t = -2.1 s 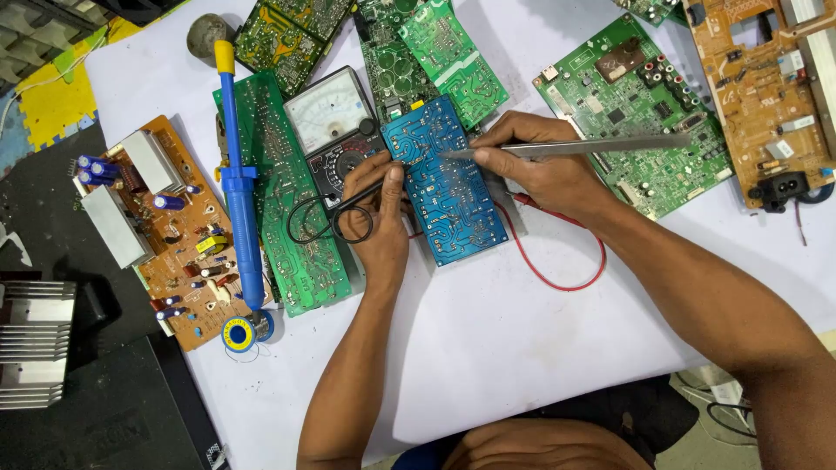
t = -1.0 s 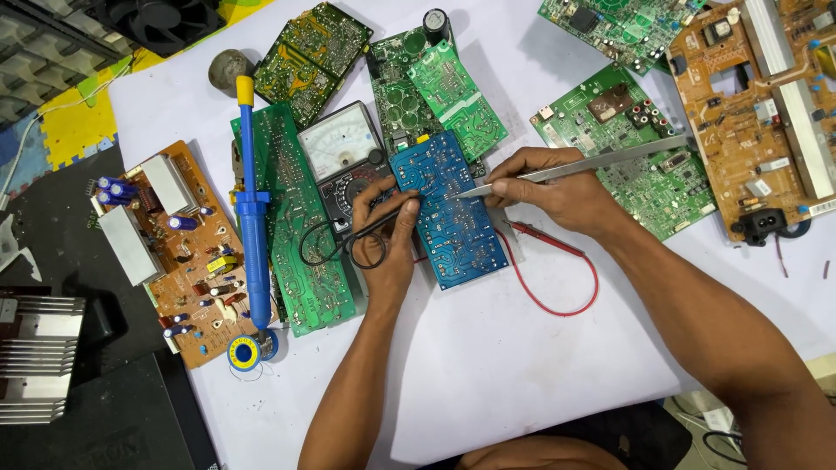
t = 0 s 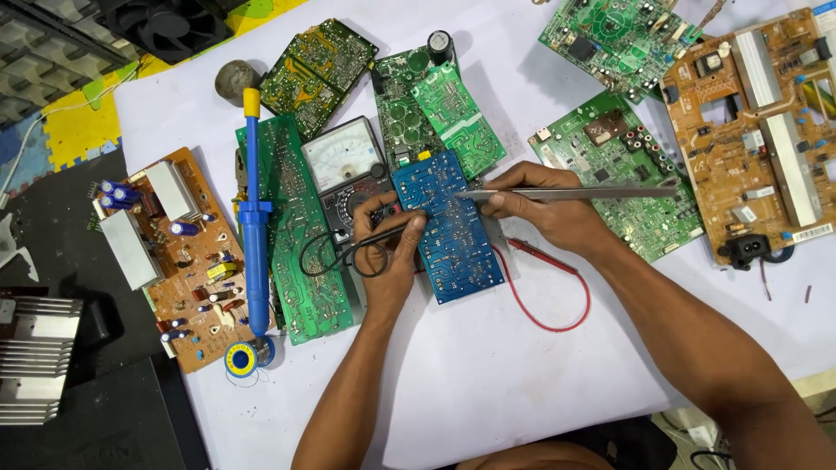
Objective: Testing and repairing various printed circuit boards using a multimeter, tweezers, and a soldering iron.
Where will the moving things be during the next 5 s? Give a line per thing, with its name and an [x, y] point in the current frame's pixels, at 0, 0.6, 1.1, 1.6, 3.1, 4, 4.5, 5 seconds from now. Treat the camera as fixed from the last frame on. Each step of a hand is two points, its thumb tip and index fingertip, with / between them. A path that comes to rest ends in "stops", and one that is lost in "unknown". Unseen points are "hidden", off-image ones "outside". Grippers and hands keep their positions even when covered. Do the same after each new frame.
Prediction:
black multimeter probe: [387, 234] [379, 223] [393, 234] [399, 243] [403, 243] [400, 241] [396, 241] [403, 245]
left hand: [420, 218]/[422, 213] [410, 211]/[415, 208] [423, 224]/[427, 223] [434, 233]/[434, 230] [437, 235]/[440, 232] [434, 234]/[435, 231] [428, 229]/[429, 225] [430, 229]/[432, 224]
right hand: [489, 198]/[483, 189] [488, 201]/[486, 195] [491, 200]/[490, 199] [492, 222]/[489, 220] [499, 229]/[500, 228] [492, 202]/[491, 201] [498, 211]/[497, 213] [498, 206]/[496, 207]

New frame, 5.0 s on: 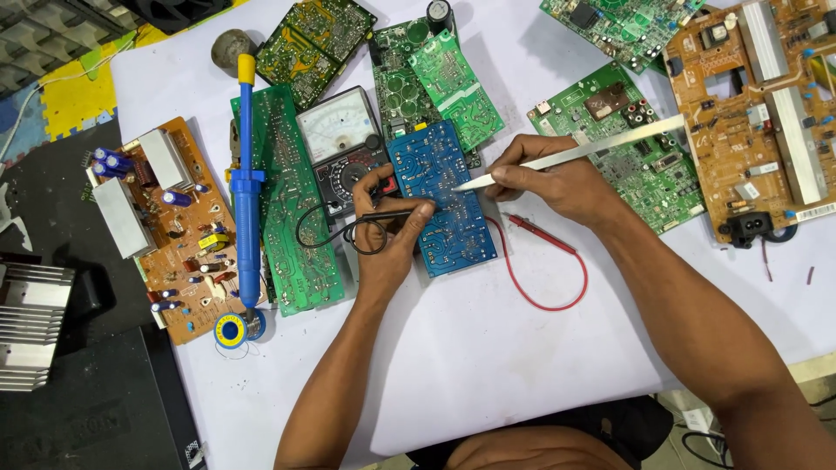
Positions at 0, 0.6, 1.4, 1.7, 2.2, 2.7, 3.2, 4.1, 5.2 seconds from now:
left hand: [421, 196]/[424, 192] [422, 199]/[423, 197] [434, 208]/[426, 194] [428, 202]/[428, 196] [428, 202]/[429, 200] [429, 207]/[390, 164] [428, 210]/[427, 210] [429, 206]/[416, 191] [429, 203]/[422, 195]
right hand: [492, 173]/[491, 176] [491, 178]/[490, 180] [492, 189]/[495, 191] [490, 168]/[490, 170] [490, 200]/[493, 204] [490, 198]/[495, 202] [490, 183]/[494, 189] [489, 184]/[494, 192] [489, 174]/[492, 180]

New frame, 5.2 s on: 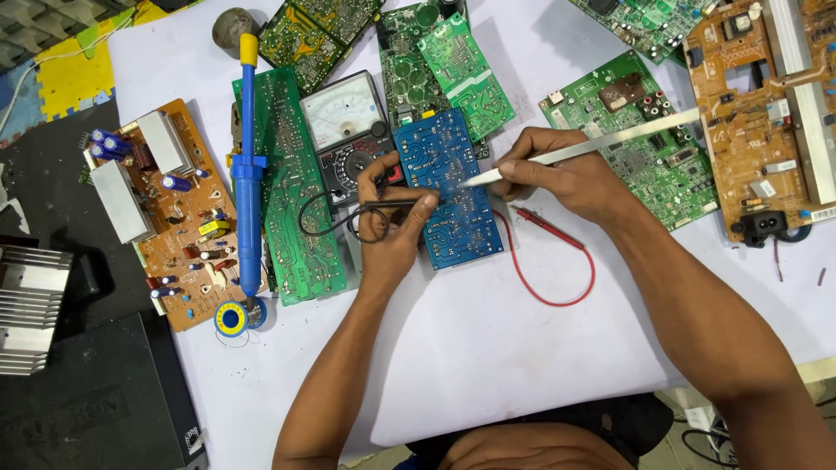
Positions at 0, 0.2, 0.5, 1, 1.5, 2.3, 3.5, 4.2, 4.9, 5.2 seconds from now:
long metal tweezers: [580, 149] [575, 149] [576, 146] [579, 143] [577, 147] [576, 148] [550, 146] stops
orange soldering iron: hidden hidden hidden hidden hidden hidden hidden [567, 161] [553, 169] [552, 173]
right hand: [497, 166]/[500, 172] [493, 178]/[497, 183] [498, 179]/[503, 183] [497, 163]/[497, 167] [496, 155]/[495, 156] [500, 163]/[496, 161] outside [554, 168]/[558, 150] [549, 161]/[549, 159] [547, 165]/[547, 166]

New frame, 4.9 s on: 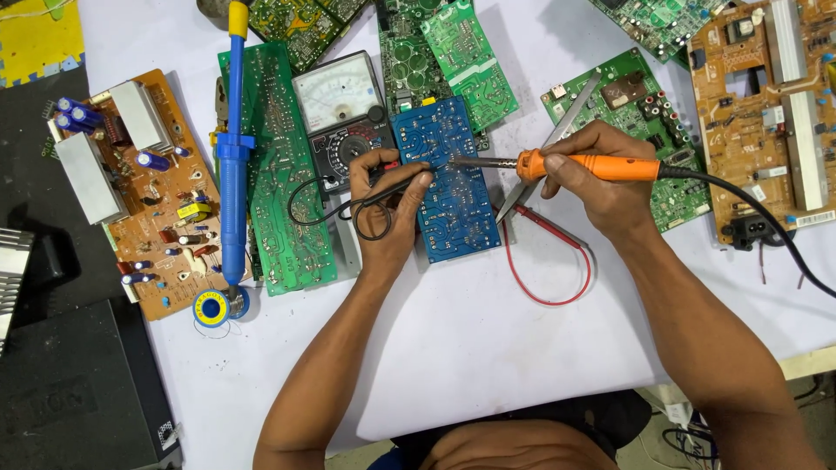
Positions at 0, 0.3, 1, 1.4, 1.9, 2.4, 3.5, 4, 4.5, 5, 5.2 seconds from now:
orange soldering iron: [555, 166] [554, 170] [561, 165] [563, 161] [548, 168] [535, 165] [542, 179] [532, 177] [533, 182] [554, 172] [555, 170]
black multimeter probe: [392, 189] [391, 190] [397, 187] [397, 187] [396, 184] [383, 179] [372, 183] [364, 186] [368, 186] [391, 189] [386, 187]
left hand: [427, 176]/[425, 167] [426, 175]/[426, 168] [428, 175]/[426, 161] [428, 174]/[426, 160] [424, 171]/[422, 157] [409, 165]/[408, 152] [413, 169]/[417, 171] [399, 170]/[406, 174] [404, 169]/[410, 171] [428, 177]/[429, 171] [422, 173]/[427, 167]
right hand: [552, 157]/[552, 155] [550, 161]/[549, 162] [554, 157]/[557, 155] [556, 154]/[557, 148] [538, 172]/[546, 159] [523, 172]/[527, 153] [532, 183]/[533, 170] [522, 183]/[522, 166] [524, 185]/[522, 172] [547, 165]/[551, 165] [550, 162]/[551, 165]

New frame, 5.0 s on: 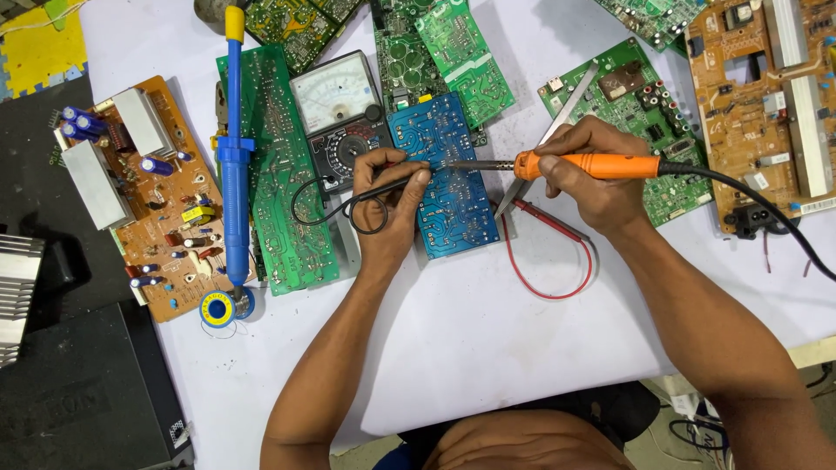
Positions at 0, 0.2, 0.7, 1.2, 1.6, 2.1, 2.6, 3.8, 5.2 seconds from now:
orange soldering iron: [551, 166] [553, 164] [543, 171] [555, 157] [563, 151] [570, 150] [567, 151] [582, 151] [567, 151]
black multimeter probe: [389, 187] [384, 185] [386, 185] [397, 184] [410, 183] [410, 183] [408, 182] [408, 184] [402, 181]
right hand: [544, 158]/[548, 159] [547, 155]/[549, 158] [531, 167]/[533, 163] [549, 149]/[550, 148] [556, 143]/[555, 143] [563, 140]/[565, 141] [561, 141]/[563, 141] [569, 137]/[571, 142] [558, 142]/[560, 139]

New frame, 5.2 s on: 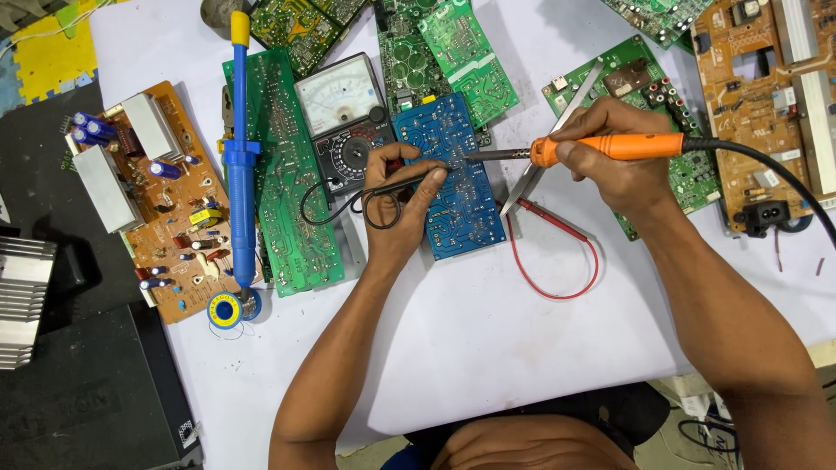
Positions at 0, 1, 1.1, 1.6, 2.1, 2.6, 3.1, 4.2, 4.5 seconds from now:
orange soldering iron: [572, 150] [574, 167] [574, 167] [562, 164] [565, 166] [564, 167] [564, 164] [544, 174] [547, 162]
black multimeter probe: [406, 181] [403, 187] [403, 187] [393, 184] [397, 187] [396, 187] [393, 184] [371, 180] [371, 180]
left hand: [441, 173]/[441, 164] [444, 192]/[445, 195] [444, 192]/[445, 195] [433, 175]/[437, 181] [438, 186]/[442, 192] [439, 185]/[443, 187] [435, 180]/[440, 181] [408, 166]/[418, 175] [407, 164]/[417, 170]
right hand: [563, 141]/[565, 138] [558, 165]/[560, 167] [560, 165]/[562, 167] [553, 157]/[552, 157] [555, 162]/[556, 162] [555, 164]/[556, 165] [555, 163]/[556, 162] [533, 174]/[533, 166] [536, 164]/[538, 156]

